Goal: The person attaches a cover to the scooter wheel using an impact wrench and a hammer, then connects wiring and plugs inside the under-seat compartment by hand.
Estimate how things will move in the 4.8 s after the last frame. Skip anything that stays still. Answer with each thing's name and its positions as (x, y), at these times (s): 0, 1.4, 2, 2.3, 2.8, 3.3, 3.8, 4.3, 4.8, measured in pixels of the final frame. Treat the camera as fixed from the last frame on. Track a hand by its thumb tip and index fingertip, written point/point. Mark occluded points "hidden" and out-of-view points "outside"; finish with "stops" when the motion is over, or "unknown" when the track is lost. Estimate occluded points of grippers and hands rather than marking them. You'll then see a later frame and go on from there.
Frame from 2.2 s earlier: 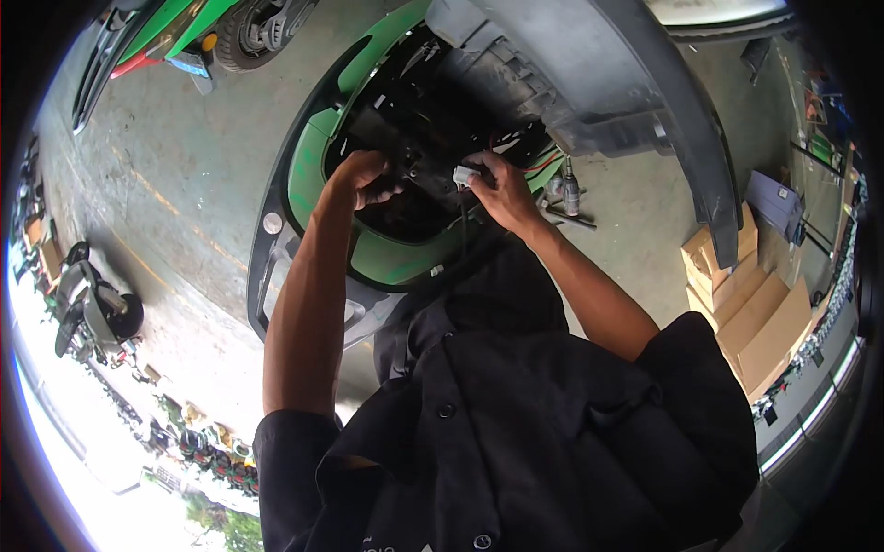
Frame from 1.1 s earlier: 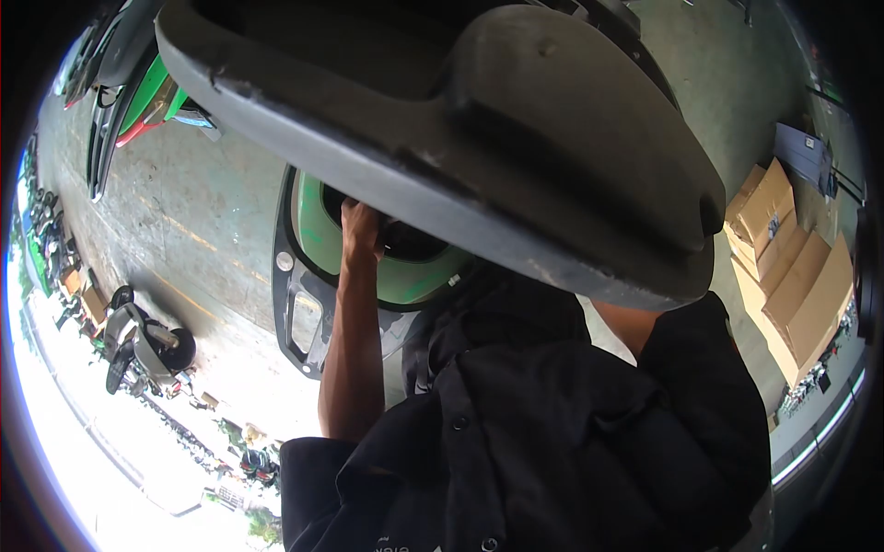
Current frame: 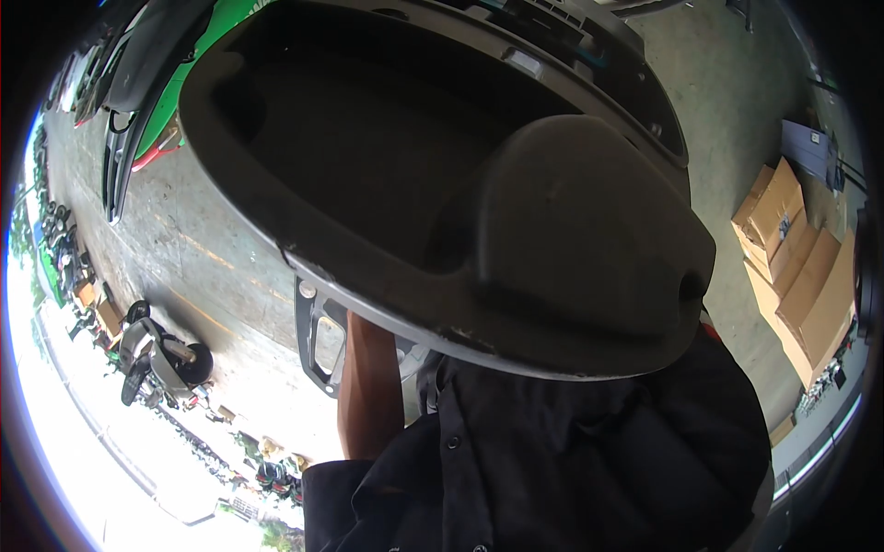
white wiring connector on black cable: hidden hidden hidden hidden (456, 244) (405, 245) (412, 180) (394, 185) (403, 178)
dark gray plastic storage tub: hidden hidden hidden (526, 71) (449, 237) stops
left hand: (384, 233)/(389, 229) (386, 199)/(395, 202) (397, 203)/(407, 205) (398, 207)/(405, 209) (391, 209)/(399, 209) (392, 214)/(394, 212) (384, 211)/(391, 209) stops

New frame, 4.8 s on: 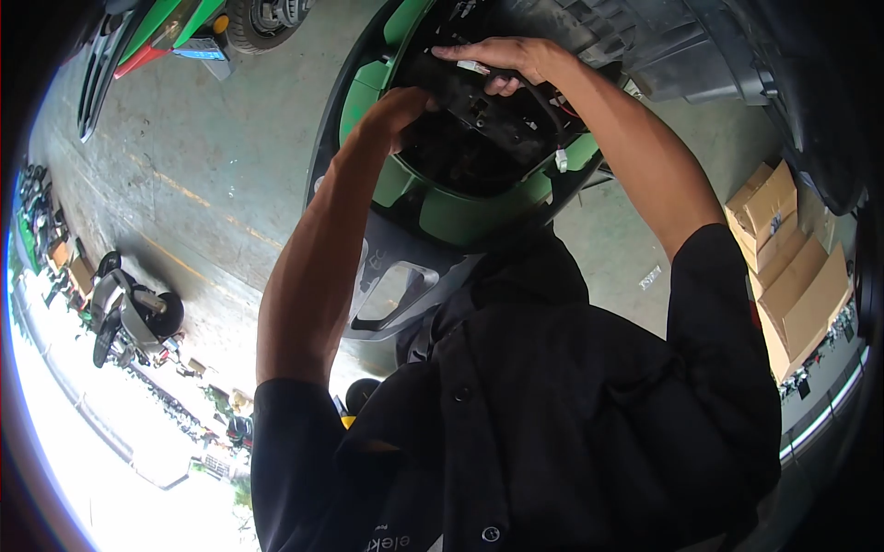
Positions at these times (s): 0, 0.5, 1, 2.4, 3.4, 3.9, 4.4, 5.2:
white wiring connector on black cable: (472, 66) (512, 85) (514, 123) hidden hidden (492, 172) (489, 162) (484, 144)
left hand: (439, 102)/(447, 101) (444, 91)/(453, 95) (441, 94)/(448, 99) (450, 102)/(448, 93) (469, 124)/(456, 93) (453, 120)/(436, 113) (450, 114)/(440, 119) (427, 103)/(443, 106)
right hand: (438, 57)/(463, 83) (487, 59)/(506, 82) (485, 113)/(499, 94) (487, 119)/(463, 130) (489, 119)/(472, 125) (503, 147)/(479, 159) (483, 175)/(470, 179) (491, 145)/(496, 130)

